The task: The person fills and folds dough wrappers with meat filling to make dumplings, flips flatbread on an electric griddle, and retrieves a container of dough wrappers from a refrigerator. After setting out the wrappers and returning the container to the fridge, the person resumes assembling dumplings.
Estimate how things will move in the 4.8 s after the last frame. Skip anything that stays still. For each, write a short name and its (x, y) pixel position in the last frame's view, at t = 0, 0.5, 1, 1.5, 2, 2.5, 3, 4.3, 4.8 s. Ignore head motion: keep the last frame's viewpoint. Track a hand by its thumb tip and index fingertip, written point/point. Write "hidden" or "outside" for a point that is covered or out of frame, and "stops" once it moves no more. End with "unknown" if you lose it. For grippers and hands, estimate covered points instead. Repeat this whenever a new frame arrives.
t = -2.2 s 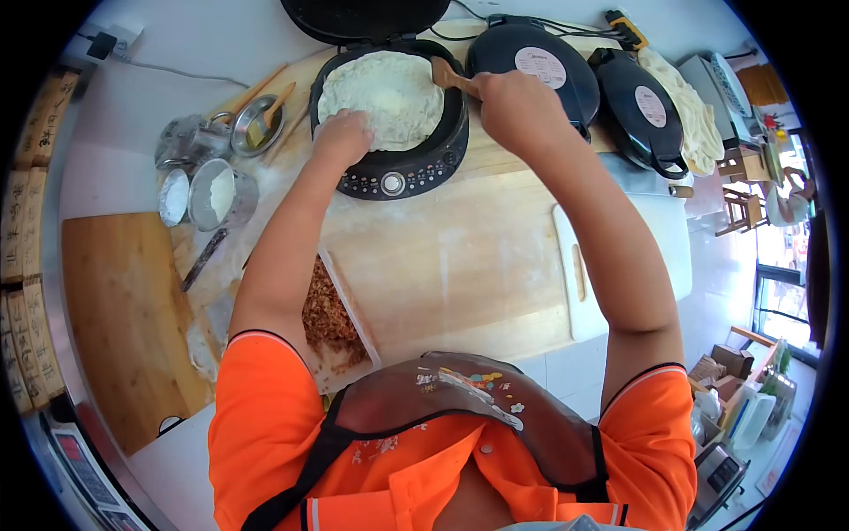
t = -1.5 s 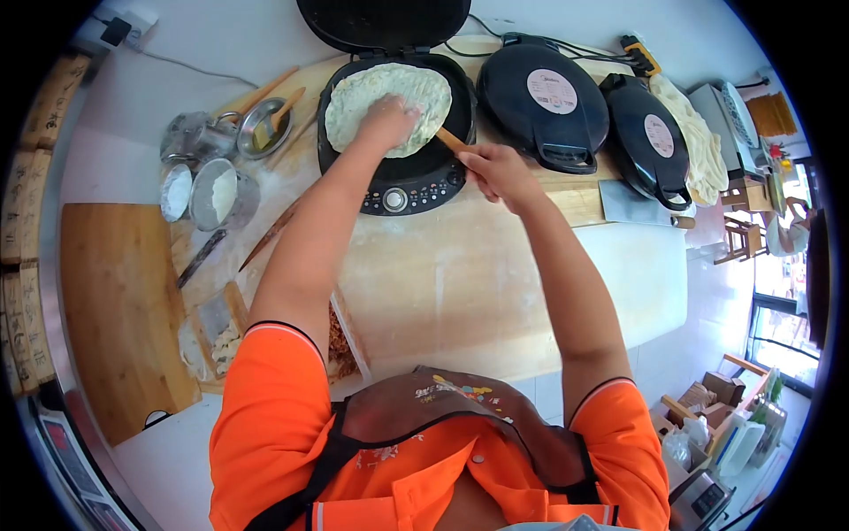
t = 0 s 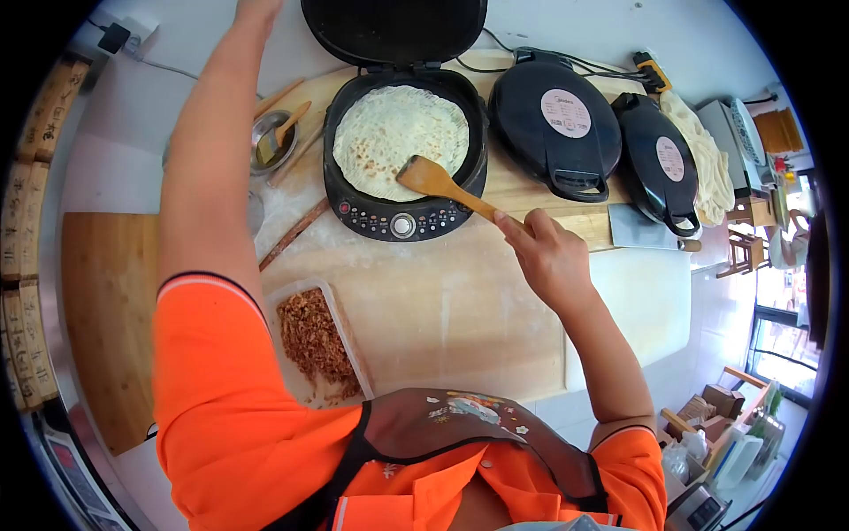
wooden spatula: (458, 194) (496, 187) (540, 279) (546, 281) (546, 281) (546, 281) hidden hidden hidden
green electric griddle lid: (394, 24) (392, 30) (402, 133) (391, 178) (391, 178) (391, 178) hidden hidden hidden
left hand: outside outside (339, 200)/(347, 183) (250, 422)/(254, 419) (411, 430)/(429, 428) (378, 517)/(345, 506) (471, 511)/(478, 506) outside outside
right hand: (524, 240)/(508, 213) (565, 245)/(554, 219) (563, 343)/(567, 323) (520, 343)/(518, 328) (382, 505)/(358, 479) (370, 502)/(366, 487) outside outside outside

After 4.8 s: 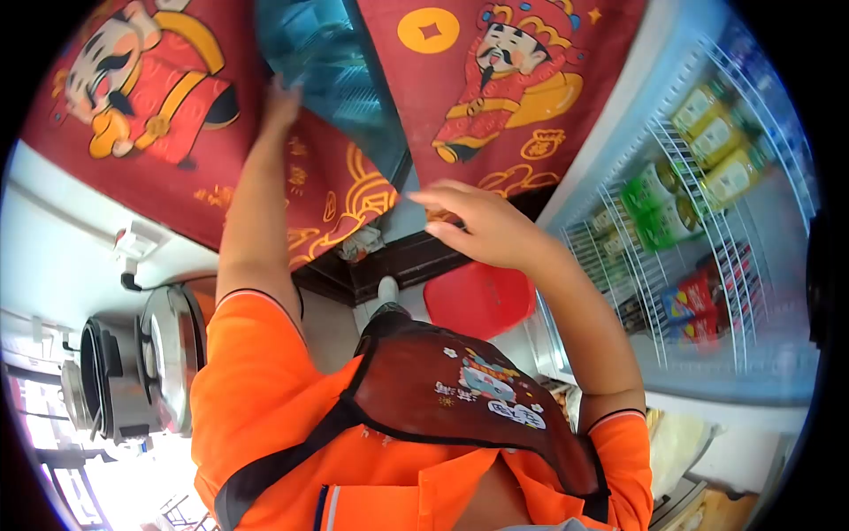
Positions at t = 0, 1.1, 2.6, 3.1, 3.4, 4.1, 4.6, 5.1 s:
red printed curtain panel: (186, 133) outside outside stops
red printed curtain panel: (497, 90) (566, 52) outside stops
glass refrigerator door: (332, 73) (332, 73) (263, 52) (269, 40) (324, 41) (346, 61) (337, 36) (337, 18)
translucent plastic dough container: hidden hidden hidden outside (219, 15) (209, 27) outside outside
teal plastic container lid: hidden hidden hidden outside (216, 6) (206, 17) outside outside
left hand: (300, 81)/(283, 72) (374, 15)/(374, 19) (411, 33)/(413, 47) (450, 43)/(439, 42) (452, 50)/(441, 54) (466, 64)/(459, 70) (481, 61)/(476, 66) (461, 58)/(456, 62)
right hand: (435, 227)/(419, 197) outside outside outside (214, 7)/(209, 23) (207, 15)/(204, 30) outside outside

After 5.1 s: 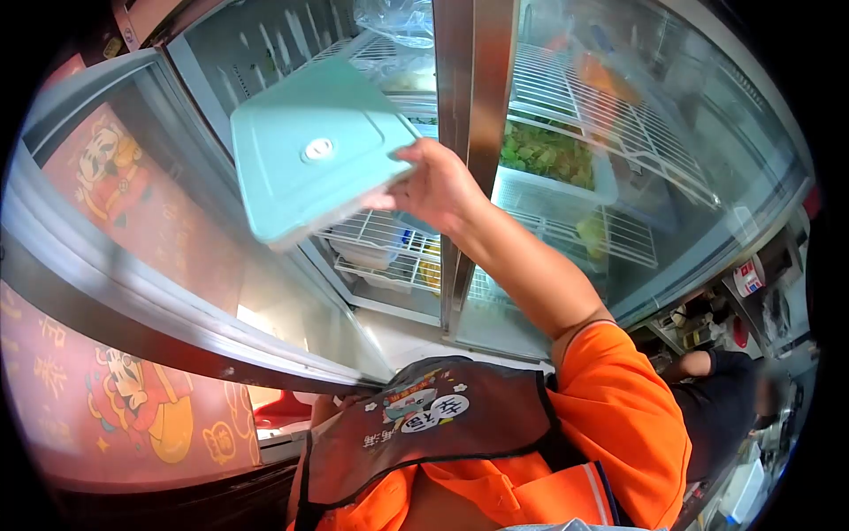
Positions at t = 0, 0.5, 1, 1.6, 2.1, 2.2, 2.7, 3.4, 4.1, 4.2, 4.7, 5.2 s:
red printed curtain panel: (133, 199) (133, 199) (133, 199) (133, 199) (133, 199) (133, 199) (140, 235) (180, 208) (147, 246) hidden hidden hidden
red printed curtain panel: (126, 398) (126, 398) (126, 398) (126, 398) (126, 398) (126, 398) (126, 398) (135, 377) hidden hidden hidden hidden
glass refrigerator door: (166, 239) (197, 228) (305, 180) (349, 142) (349, 142) (349, 142) (349, 142) hidden hidden hidden hidden hidden
translucent plastic dough container: (332, 179) (472, 308) (578, 348) (406, 320) (250, 280) (231, 289) (181, 327) (144, 340) (119, 333) (112, 333) (104, 332) (102, 334)
teal plastic container lid: (322, 149) (480, 304) (596, 351) (404, 319) (241, 278) (222, 286) (175, 323) (139, 337) (116, 331) (110, 332) (102, 330) (99, 331)
left hand: (360, 394)/(353, 386) (366, 388)/(361, 380) (447, 310)/(422, 293) (327, 287)/(333, 263) (229, 312)/(238, 300) (213, 319)/(223, 310) (172, 358)/(178, 354) (138, 360)/(145, 364) (118, 346)/(121, 350) (112, 344)/(115, 350) (97, 335)/(100, 340) (95, 337)/(98, 339)
right hand: (404, 146)/(378, 143) (605, 321)/(567, 299) (688, 420)/(671, 388) (543, 315)/(499, 290) (304, 256)/(297, 260) (276, 261)/(271, 269) (175, 267)/(178, 287) (94, 161)/(92, 156) (92, 271)/(98, 278) (103, 292)/(110, 299) (109, 311)/(113, 312) (108, 314)/(111, 315)

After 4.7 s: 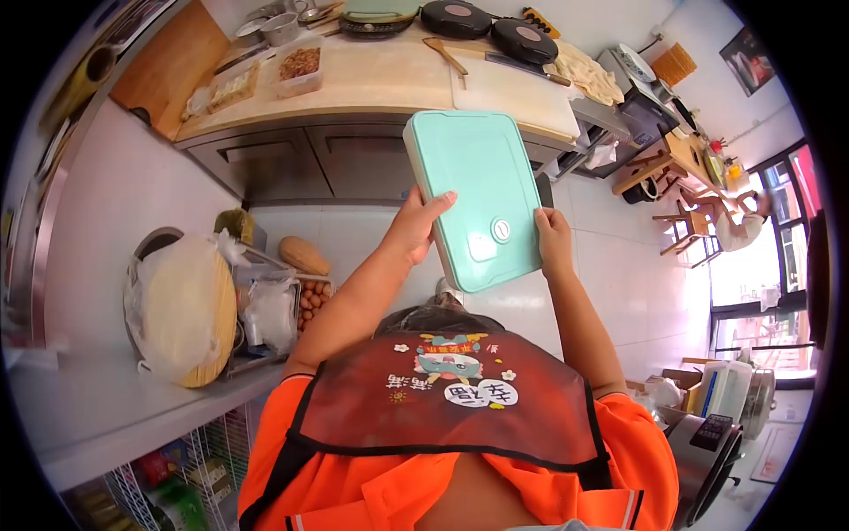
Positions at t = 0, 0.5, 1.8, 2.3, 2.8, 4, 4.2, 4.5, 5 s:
translucent plastic dough container: (471, 202) (486, 104) (509, 92) (502, 102) stops
teal plastic container lid: (478, 198) (494, 103) (586, 151) (556, 136) (559, 132) (565, 129) (573, 140) (573, 137) (561, 118)
stack of dough wrappers: hidden hidden (523, 73) (529, 72) (531, 73) (536, 71) (538, 66) (538, 46) (408, 57)
left hand: (454, 193)/(447, 180) (477, 85)/(473, 90) (508, 60)/(505, 62) (525, 80)/(512, 73) (529, 79)/(520, 77) (520, 88)/(531, 88) (520, 85)/(531, 86) (519, 69)/(525, 66) (398, 62)/(405, 59)
right hand: (537, 211)/(533, 215) (533, 129)/(531, 135) (569, 157)/(563, 154) (551, 139)/(537, 139) (552, 133)/(539, 134) (557, 131)/(545, 131) (554, 140)/(546, 137) (551, 137)/(546, 136) (559, 128)/(547, 129)

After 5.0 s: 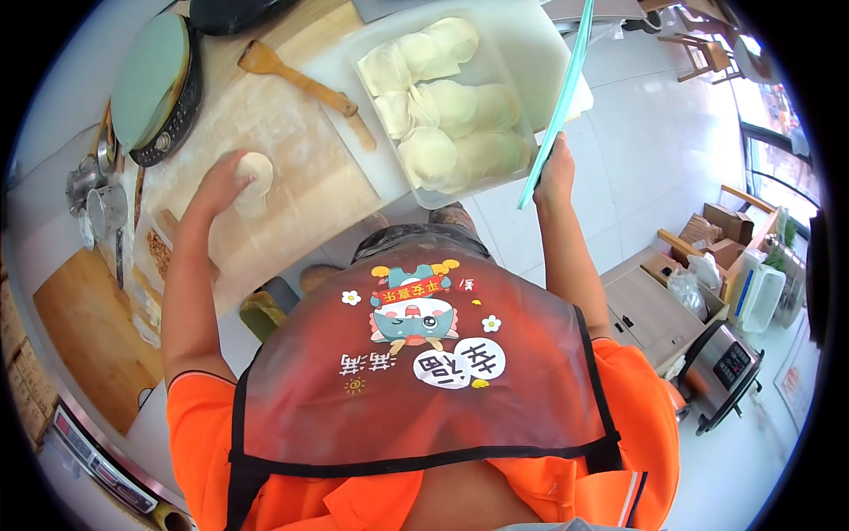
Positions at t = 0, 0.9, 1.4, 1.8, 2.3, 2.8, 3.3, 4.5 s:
translucent plastic dough container: (444, 106) (444, 106) (444, 106) (444, 106) (444, 106) (444, 106) (456, 122) (462, 122)
teal plastic container lid: (562, 104) (564, 104) (557, 98) (503, 102) (440, 110) (445, 108) (455, 119) (462, 116)
stack of dough wrappers: (253, 177) (248, 197) stops
stack of dough wrappers: (440, 106) (437, 105) (389, 104) (243, 167) stops
left hand: (248, 176)/(249, 151) (402, 114)/(409, 107) (379, 105)/(379, 87) (230, 172)/(227, 163) (386, 137)/(378, 135) (387, 127)/(377, 128) (400, 143)/(388, 139) (419, 92)/(376, 66)
right hand: (564, 134)/(543, 138) (557, 142)/(538, 140) (563, 141)/(544, 134) (564, 136)/(552, 144) (527, 104)/(531, 106) (528, 114)/(525, 97) (538, 133)/(533, 138) (549, 147)/(571, 134)

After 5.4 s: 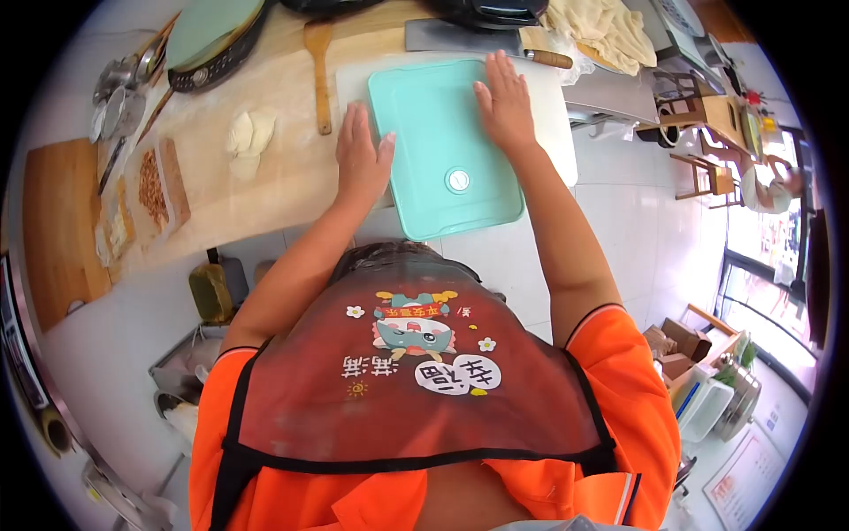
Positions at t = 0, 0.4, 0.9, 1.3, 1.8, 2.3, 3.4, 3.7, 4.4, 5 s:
translucent plastic dough container: (444, 150) (443, 152) (406, 149) (394, 141) (360, 160) (349, 179) (296, 437) (285, 444) (301, 479) outside
teal plastic container lid: (444, 147) (445, 147) (412, 141) (392, 142) (373, 159) (360, 177) (302, 403) (290, 407) (298, 451) (377, 516)
left hand: (391, 139)/(364, 110) (395, 173)/(387, 155) (366, 205)/(363, 206) (327, 207)/(340, 209) (317, 218)/(328, 219) (317, 238)/(336, 225) (293, 451)/(305, 437) (274, 447)/(280, 427) (338, 491)/(332, 473) outside/(407, 519)
right hand: (477, 89)/(491, 61) (493, 113)/(498, 88) (474, 114)/(475, 100) (440, 98)/(457, 68) (390, 98)/(410, 72) (398, 99)/(416, 100) (293, 338)/(310, 325) (283, 364)/(301, 342) (258, 406)/(274, 390) (349, 504)/(354, 490)

